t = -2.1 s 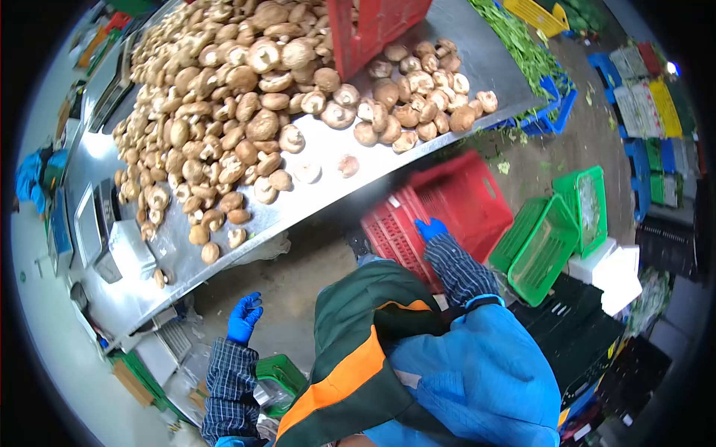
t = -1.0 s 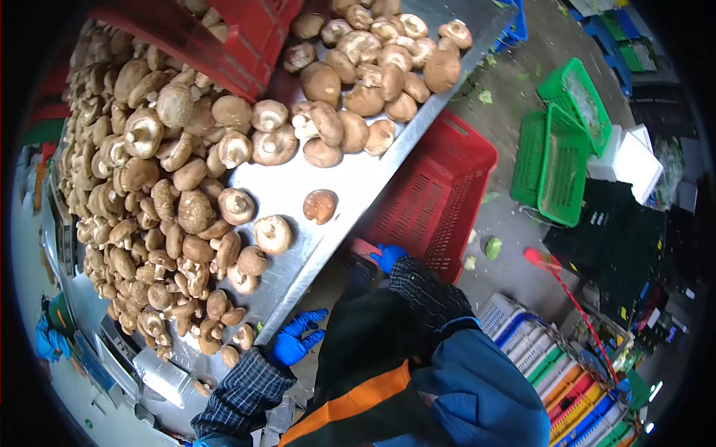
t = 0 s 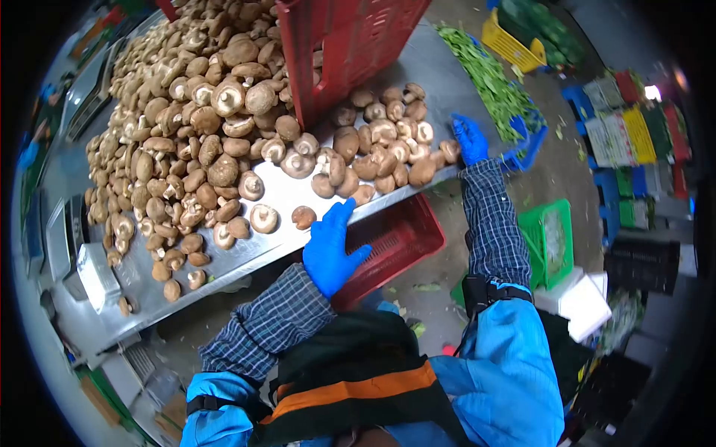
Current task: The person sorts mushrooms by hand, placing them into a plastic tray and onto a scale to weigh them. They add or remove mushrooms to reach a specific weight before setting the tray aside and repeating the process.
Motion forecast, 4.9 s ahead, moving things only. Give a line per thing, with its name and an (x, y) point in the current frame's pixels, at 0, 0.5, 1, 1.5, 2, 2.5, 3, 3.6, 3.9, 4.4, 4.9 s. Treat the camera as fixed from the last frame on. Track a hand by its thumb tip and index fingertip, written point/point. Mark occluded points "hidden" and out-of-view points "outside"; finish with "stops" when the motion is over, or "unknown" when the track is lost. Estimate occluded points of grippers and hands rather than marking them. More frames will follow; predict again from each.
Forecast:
handful of brown mushrooms: (401, 160) (395, 164) (418, 211) hidden hidden hidden hidden hidden hidden hidden hidden
handful of brown mushrooms: (375, 134) (375, 134) (375, 134) (375, 134) (391, 150) (412, 167) (420, 240) hidden hidden hidden hidden
handful of brown mushrooms: hidden hidden hidden hidden hidden hidden (356, 158) (355, 154) (366, 163) (379, 169) (401, 216)
left hand: (364, 250)/(348, 204) (421, 200)/(387, 143) (428, 209)/(430, 176) (403, 228)/(406, 186) (397, 177)/(376, 115) (427, 177)/(408, 139) (419, 255)/(426, 237) (368, 197)/(330, 157) (383, 187)/(345, 140) (390, 194)/(366, 145) (409, 244)/(392, 196)
right hand: (456, 119)/(460, 111) (420, 128)/(417, 124) (439, 186)/(430, 167) (433, 102)/(429, 91) (405, 123)/(387, 114) (440, 145)/(412, 129) (428, 225)/(423, 200) (363, 124)/(362, 97) (365, 157)/(359, 137) (383, 175)/(373, 144) (401, 230)/(393, 188)

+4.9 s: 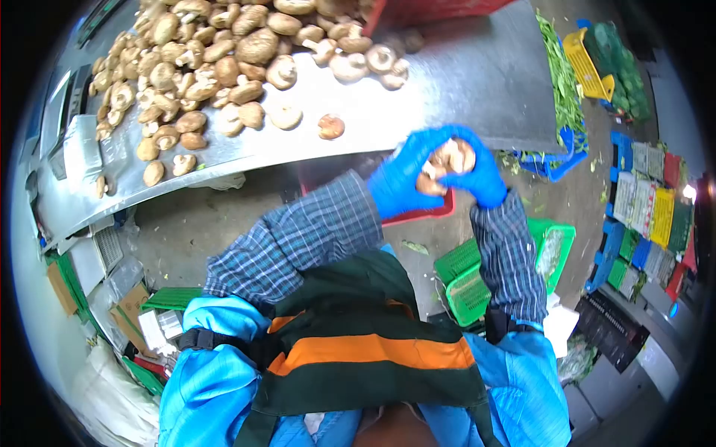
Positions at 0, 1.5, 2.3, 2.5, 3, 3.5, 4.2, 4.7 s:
reddish-brown mushroom: (330, 126) (330, 126) (274, 194) (271, 195) hidden hidden hidden hidden
clear plastic tray: hidden hidden hidden hidden (122, 163) (108, 153) (100, 73) (64, 91)
portion of brown mushrooms: hidden (116, 85) (116, 85) (116, 85) (116, 85) (111, 78) (120, 75) (79, 86)
left hand: (445, 199)/(452, 138) (158, 278)/(152, 254) (103, 205)/(105, 184) (102, 197)/(104, 174) (67, 168)/(65, 148) (94, 101)/(96, 62) (92, 107)/(98, 55) unknown
right hand: (440, 179)/(447, 132) (295, 216)/(297, 199) (260, 207)/(280, 191) (291, 174)/(305, 152) (133, 146)/(152, 127) (131, 143)/(141, 136) (126, 69)/(127, 61) (86, 78)/(93, 66)

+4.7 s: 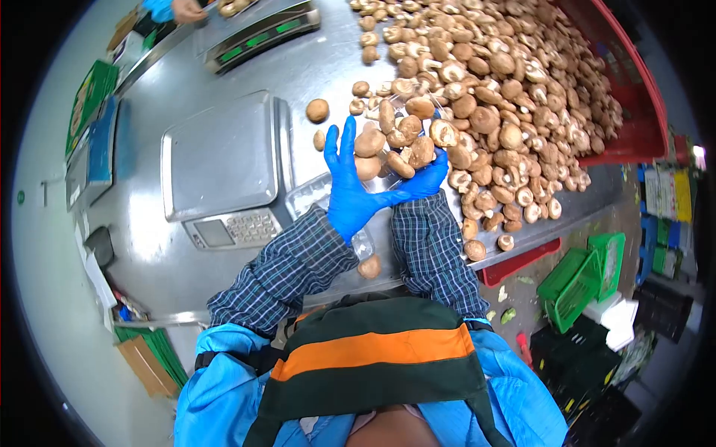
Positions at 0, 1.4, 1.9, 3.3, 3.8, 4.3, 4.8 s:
clear plastic tray: (403, 136) (193, 184) (216, 163) stops
portion of brown mushrooms: (399, 139) (193, 184) (213, 165) (212, 164) (204, 175) stops
left hand: (409, 198)/(348, 125) (175, 212)/(155, 191) (223, 191)/(203, 146) (219, 188)/(198, 147) (182, 215)/(152, 188) (172, 237)/(144, 212) (200, 200)/(178, 151)
right hand: (435, 138)/(413, 121) (271, 185)/(263, 167) (229, 184)/(222, 151) (221, 178)/(225, 141) (257, 163)/(264, 128) (282, 192)/(282, 163) (236, 189)/(226, 155)

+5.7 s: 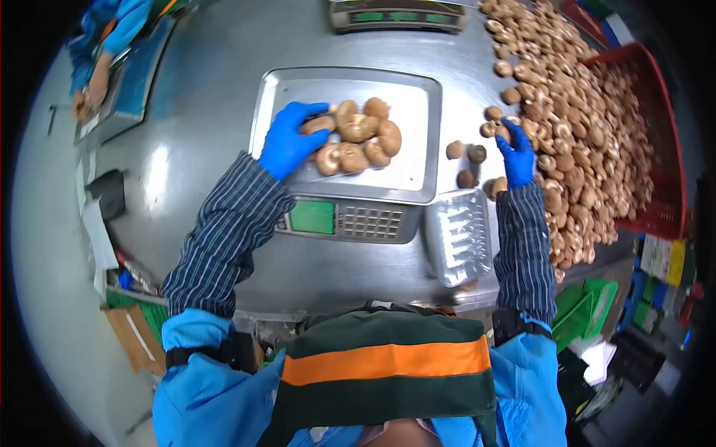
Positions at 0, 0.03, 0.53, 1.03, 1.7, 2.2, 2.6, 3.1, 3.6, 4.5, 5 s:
clear plastic tray: (352, 136) (352, 136) (352, 136) (352, 136) (323, 110) (212, 91) (206, 96) stops
portion of brown mushrooms: (352, 136) (352, 136) (342, 141) (342, 141) (322, 110) (212, 90) (206, 96) stops
brown mushroom: (505, 132) (497, 126) (328, 137) (328, 137) hidden hidden hidden hidden hidden hidden hidden
left hand: (327, 133)/(324, 109) (327, 133)/(324, 109) (284, 142)/(282, 119) (277, 163)/(271, 141) (299, 117)/(282, 93) (192, 90)/(188, 87) (194, 107)/(173, 100) (302, 161)/(296, 121) (406, 238)/(424, 206) (437, 245)/(446, 222) (433, 247)/(441, 223)
right hand: (496, 136)/(503, 120) (487, 133)/(494, 114) (357, 139)/(346, 104) (462, 140)/(457, 116) (372, 102)/(376, 93) (245, 93)/(237, 87) (300, 79)/(288, 59) (467, 288)/(471, 286) (461, 283)/(463, 279) stops

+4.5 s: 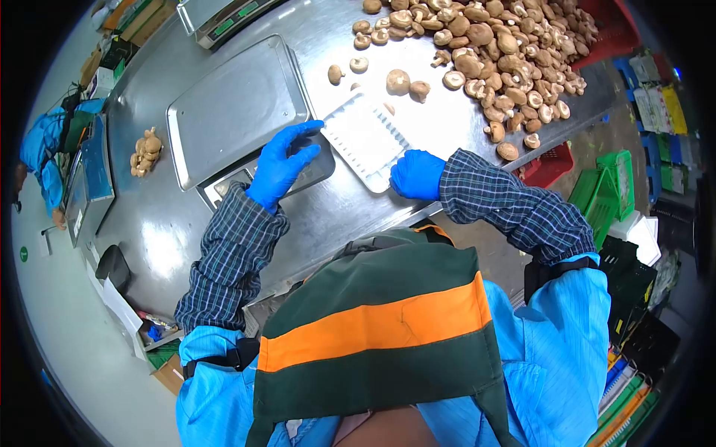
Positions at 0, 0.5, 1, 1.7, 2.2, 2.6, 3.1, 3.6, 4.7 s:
clear plastic tray: (366, 140) (365, 139) (364, 139) (372, 138) (372, 122) (406, 112) (444, 108) (452, 99) (460, 105)
large brown mushroom: hidden hidden (506, 42) (506, 42) (506, 42) (506, 42) (506, 42) (504, 34) (583, 141)
left hand: (316, 150)/(317, 127) (313, 153)/(315, 131) (322, 159)/(327, 144) (328, 150)/(302, 112) (357, 107)/(356, 88) (396, 88)/(391, 73) (425, 87)/(419, 75) (428, 87)/(421, 74) (447, 95)/(441, 83)
right hand: (403, 183)/(404, 178) (402, 186)/(403, 183) (397, 184)/(397, 179) (402, 161)/(398, 153) (506, 93)/(511, 82) (513, 75)/(513, 67) (579, 138)/(581, 135) (492, 43)/(492, 34) (587, 135)/(589, 139)

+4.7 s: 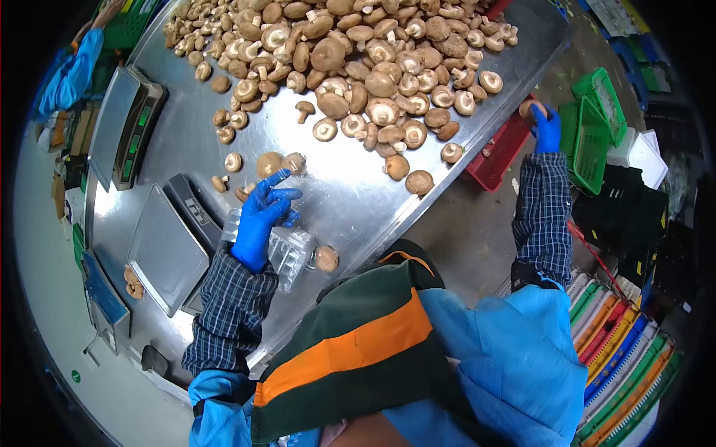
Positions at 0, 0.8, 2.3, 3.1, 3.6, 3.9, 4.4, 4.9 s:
clear plastic tray: (308, 201) (456, 209) (252, 154) (169, 259) stops
portion of brown mushrooms: (403, 156) (401, 156) (229, 177) (162, 273) (163, 276) (163, 276) (161, 269) (163, 266)
round brown mushroom: hidden hidden hidden hidden (226, 181) (226, 181) (225, 168) (186, 171)
left hand: (288, 200)/(287, 175) (400, 182)/(428, 177) (228, 213)/(193, 197) (150, 273)/(143, 262) (153, 316)/(147, 307) (153, 303)/(147, 294) (158, 281)/(146, 269) (157, 281)/(150, 270)
right hand: (532, 104)/(538, 103) (472, 192)/(478, 157) (279, 145)/(249, 128) (184, 242)/(181, 220) (249, 207)/(246, 192) (268, 196)/(267, 182) (231, 172)/(213, 160) (180, 172)/(179, 157)

